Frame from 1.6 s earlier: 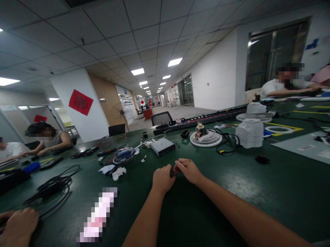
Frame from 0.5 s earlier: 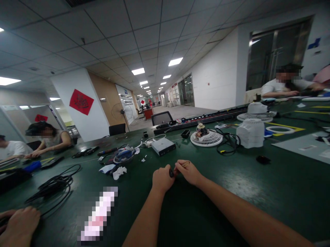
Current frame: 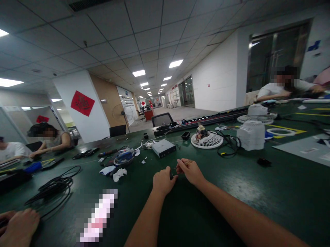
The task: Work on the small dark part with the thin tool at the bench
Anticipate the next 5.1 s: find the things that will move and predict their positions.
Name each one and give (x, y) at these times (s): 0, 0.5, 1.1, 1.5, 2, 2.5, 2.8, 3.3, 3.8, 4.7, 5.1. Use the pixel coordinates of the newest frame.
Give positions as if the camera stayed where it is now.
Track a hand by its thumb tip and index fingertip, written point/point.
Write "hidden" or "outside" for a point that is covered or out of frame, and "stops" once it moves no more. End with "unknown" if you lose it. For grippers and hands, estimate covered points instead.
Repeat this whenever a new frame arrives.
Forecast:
left hand: (176, 176)/(170, 173) (173, 175)/(172, 171) (172, 175)/(174, 167) stops
right hand: (177, 161)/(177, 168) (176, 176)/(177, 173) (176, 175)/(181, 171) (181, 171)/(181, 172) (179, 177)/(180, 174) (176, 164)/(184, 164) (176, 166)/(185, 162) (176, 169)/(183, 166) (175, 167)/(181, 165) (181, 156)/(178, 168) (181, 156)/(178, 168)

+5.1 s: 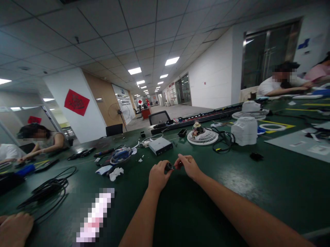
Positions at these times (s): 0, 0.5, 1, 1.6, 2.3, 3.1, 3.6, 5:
right hand: (177, 153)/(175, 165) (177, 154)/(175, 166) (177, 153)/(176, 165) (177, 154)/(176, 166) (173, 159)/(174, 164) stops

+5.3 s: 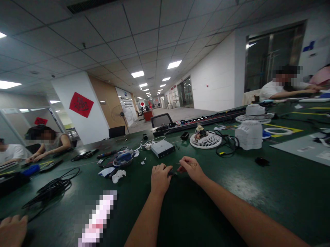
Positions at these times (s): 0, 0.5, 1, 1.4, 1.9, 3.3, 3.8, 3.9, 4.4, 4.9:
thin wooden-handled tool: (183, 164) (182, 168) (182, 161) (183, 163) (182, 163) hidden (177, 171) (178, 172) (181, 164) (182, 165)
right hand: (178, 160)/(180, 166) (181, 174)/(181, 173) (174, 168)/(182, 166) (175, 170)/(182, 168) (175, 173)/(183, 168) unknown

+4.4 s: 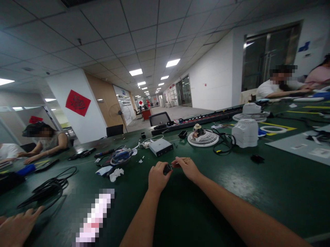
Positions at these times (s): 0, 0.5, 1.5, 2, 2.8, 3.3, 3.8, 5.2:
thin wooden-handled tool: (178, 162) (180, 163) (181, 163) (181, 163) (181, 163) (181, 162) (185, 160) (180, 161)
right hand: (175, 156)/(172, 165) (175, 156)/(174, 165) (177, 157)/(175, 166) (176, 157)/(175, 166) (176, 156)/(175, 166) (175, 158)/(175, 167) (181, 161)/(181, 161) (172, 169)/(178, 167)

